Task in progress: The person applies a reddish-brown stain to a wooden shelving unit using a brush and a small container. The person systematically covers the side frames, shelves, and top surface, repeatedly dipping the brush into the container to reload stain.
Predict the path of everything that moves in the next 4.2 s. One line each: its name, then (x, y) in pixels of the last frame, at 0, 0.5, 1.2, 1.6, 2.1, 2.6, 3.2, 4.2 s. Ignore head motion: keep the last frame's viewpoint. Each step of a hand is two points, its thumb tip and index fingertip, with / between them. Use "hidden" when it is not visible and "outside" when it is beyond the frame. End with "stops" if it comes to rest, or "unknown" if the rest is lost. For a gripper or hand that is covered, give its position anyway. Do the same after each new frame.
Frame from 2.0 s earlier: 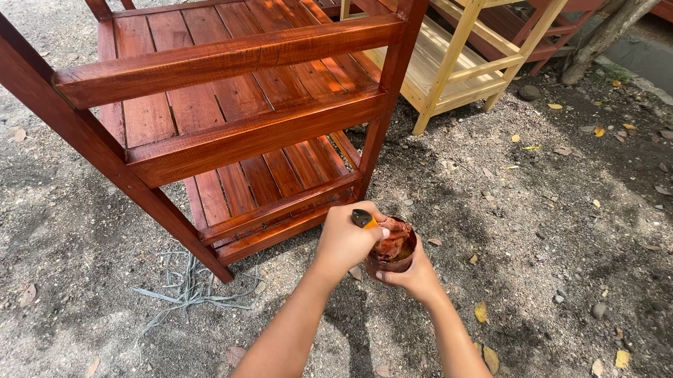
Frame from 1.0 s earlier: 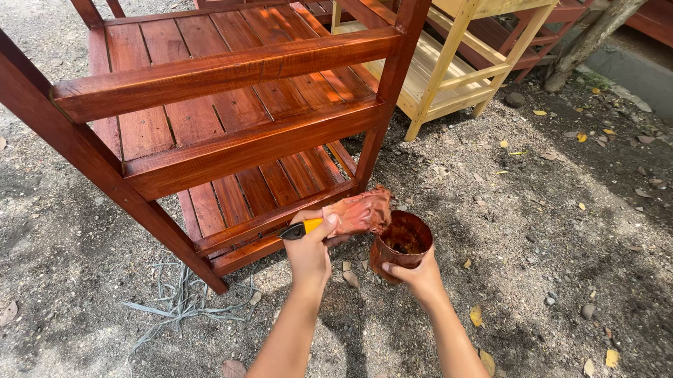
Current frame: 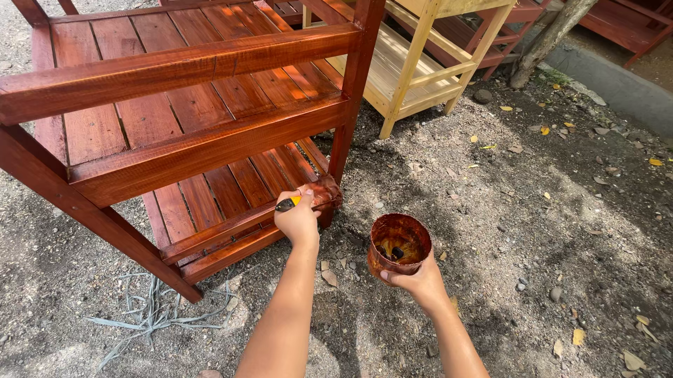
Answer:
cloth-wrapped brush with black and yellow handle: (310, 196) (303, 187) (313, 157) (322, 184) (312, 114) (311, 109) (311, 111) (305, 109)
small round stain container: (400, 247) (401, 247) (396, 245) (397, 241) (413, 238) (400, 228) (392, 218) (413, 208)
left hand: (307, 189)/(303, 193) (306, 179)/(301, 185) (303, 159)/(301, 157) (307, 189)/(307, 183) (306, 104)/(301, 110) (300, 107)/(298, 102) (291, 116)/(299, 110) (305, 106)/(296, 105)
right hand: (383, 276)/(407, 236) (384, 276)/(409, 237) (379, 276)/(408, 230) (379, 268)/(410, 227) (388, 264)/(425, 227) (374, 252)/(413, 215) (366, 245)/(409, 207) (386, 235)/(428, 195)

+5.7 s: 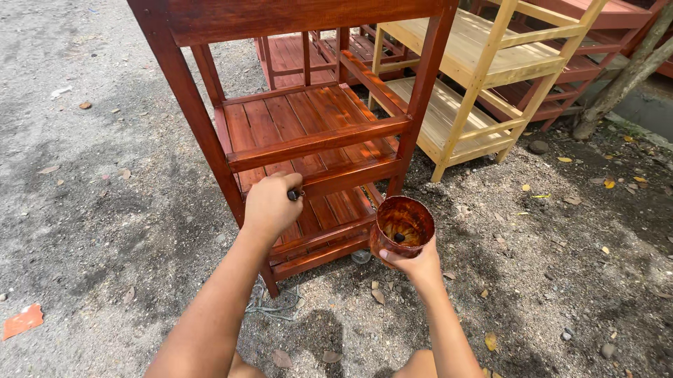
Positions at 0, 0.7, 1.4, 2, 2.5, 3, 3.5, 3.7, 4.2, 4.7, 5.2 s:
cloth-wrapped brush with black and yellow handle: (289, 191) (373, 177) (360, 201) (268, 227) (242, 244) (246, 203) (294, 196) (267, 188) (380, 155) (405, 143) (389, 97)
small round stain container: (403, 229) (426, 248) (441, 253) (383, 241) (369, 243) (365, 239) (395, 246) (403, 248) (438, 262) (468, 260) (475, 257)
left hand: (299, 194)/(297, 191) (389, 191)/(392, 185) (362, 227)/(362, 228) (267, 251)/(274, 249) (257, 266)/(265, 259) (256, 223)/(255, 212) (305, 212)/(304, 204) (284, 198)/(282, 186) (399, 168)/(404, 163) (414, 151)/(405, 148) (390, 82)/(384, 84)
right hand: (382, 253)/(414, 220) (404, 272)/(438, 238) (416, 275)/(453, 248) (367, 267)/(394, 229) (354, 270)/(379, 227) (350, 267)/(375, 223) (378, 273)/(407, 233) (384, 274)/(414, 236) (415, 283)/(451, 253) (440, 280)/(477, 254) (446, 277)/(487, 249)

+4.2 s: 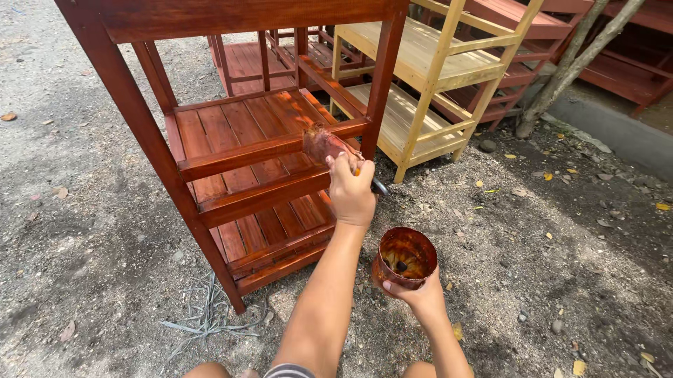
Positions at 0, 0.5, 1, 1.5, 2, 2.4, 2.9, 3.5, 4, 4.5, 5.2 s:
cloth-wrapped brush with black and yellow handle: (343, 159) (366, 146) (348, 102) (298, 106) (227, 86) (296, 96) (354, 119) (363, 82) (372, 69) (363, 97) (359, 105)
small round stain container: (405, 260) (432, 255) (438, 253) (408, 228) (372, 204) (387, 210) (438, 235) (444, 235) (450, 235) (426, 233) (426, 239)
left hand: (362, 171)/(366, 165) (374, 153)/(366, 151) (348, 87)/(342, 88) (298, 87)/(299, 83) (227, 97)/(222, 94) (292, 105)/(291, 101) (356, 103)/(348, 107) (361, 75)/(354, 75) (362, 66)/(356, 72) (363, 84)/(358, 88) (358, 93)/(356, 92)
right hand: (384, 282)/(416, 251) (407, 278)/(440, 249) (413, 274)/(448, 243) (384, 254)/(417, 223) (351, 235)/(380, 192) (365, 240)/(397, 199) (410, 259)/(451, 230) (412, 257)/(461, 226) (417, 257)/(464, 227) (395, 257)/(444, 227) (394, 259)/(440, 233)

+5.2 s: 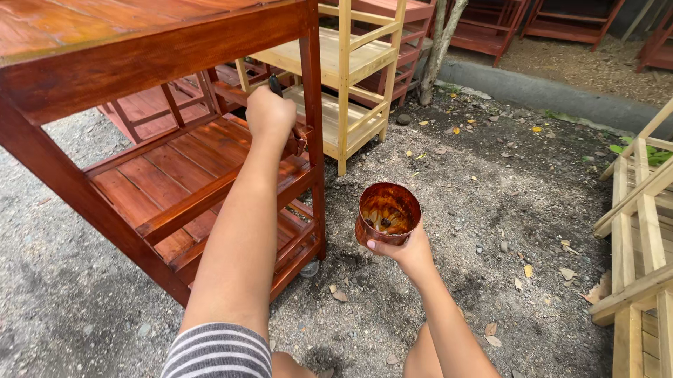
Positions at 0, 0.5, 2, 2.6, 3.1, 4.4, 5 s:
cloth-wrapped brush with black and yellow handle: (287, 116) (194, 163) (151, 150) (69, 243) hidden (159, 279) (202, 327)
small round stain container: (388, 216) (328, 210) (325, 216) (299, 232) (263, 234) (273, 269) (291, 287)
left hand: (283, 104)/(281, 104) (186, 147)/(180, 146) (155, 155)/(146, 159) (95, 259)/(89, 253) unknown
right hand: (369, 244)/(397, 207) (320, 243)/(334, 196) (318, 251)/(328, 204) (298, 268)/(302, 220) (266, 270)/(266, 219) (275, 303)/(275, 252) (293, 320)/(294, 267)

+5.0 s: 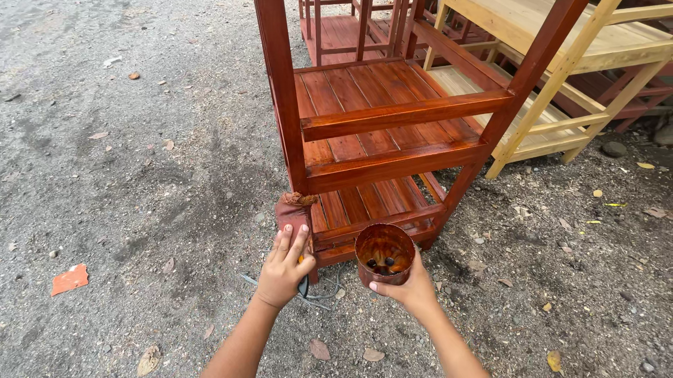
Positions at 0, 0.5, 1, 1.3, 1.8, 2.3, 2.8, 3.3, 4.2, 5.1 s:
cloth-wrapped brush with black and yellow handle: (298, 242) (303, 279) (325, 315) (354, 277) (427, 244) (366, 249) (308, 277) (421, 252) (405, 240) (448, 269)
small round stain container: (384, 256) (395, 278) (417, 289) (444, 303) (472, 314) (439, 296) (432, 297) (479, 303) (479, 312) (474, 313)
left hand: (306, 260)/(304, 257) (311, 297)/(310, 293) (327, 334)/(331, 327) (351, 305)/(350, 297) (428, 269)/(424, 262) (371, 273)/(368, 260) (320, 300)/(323, 291) (417, 263)/(422, 254) (406, 238)/(399, 240) (443, 267)/(441, 260)
right hand: (371, 286)/(396, 240) (380, 304)/(407, 263) (401, 313)/(432, 278) (424, 323)/(458, 294) (448, 332)/(487, 309) (419, 315)/(452, 289) (412, 316)/(447, 289) (454, 313)/(497, 300) (451, 324)/(495, 310) (449, 325)/(494, 309)

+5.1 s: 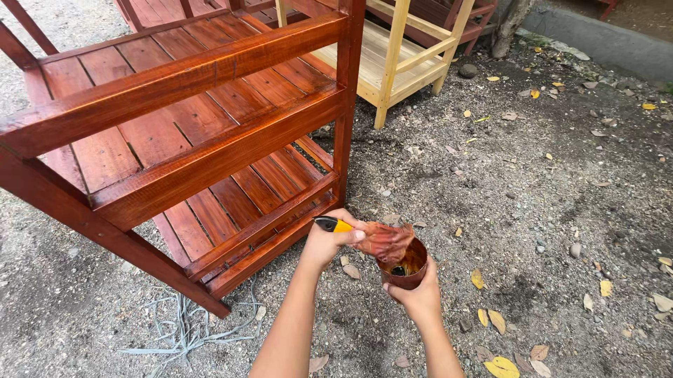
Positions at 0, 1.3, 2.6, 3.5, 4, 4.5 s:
cloth-wrapped brush with black and yellow handle: (365, 234) (376, 257) (353, 214) (367, 213) (337, 231) (267, 206)
small round stain container: (403, 264) (376, 267) (366, 232) (383, 235) (357, 235) (364, 213)
left hand: (360, 234)/(356, 228) (377, 265)/(384, 259) (357, 217)/(352, 207) (366, 222)/(364, 210) (318, 248)/(321, 235) (267, 221)/(266, 215)
right hand: (385, 286)/(418, 252) (361, 290)/(382, 246) (370, 261)/(373, 205) (380, 262)/(395, 216) (363, 262)/(375, 218) (352, 242)/(375, 204)

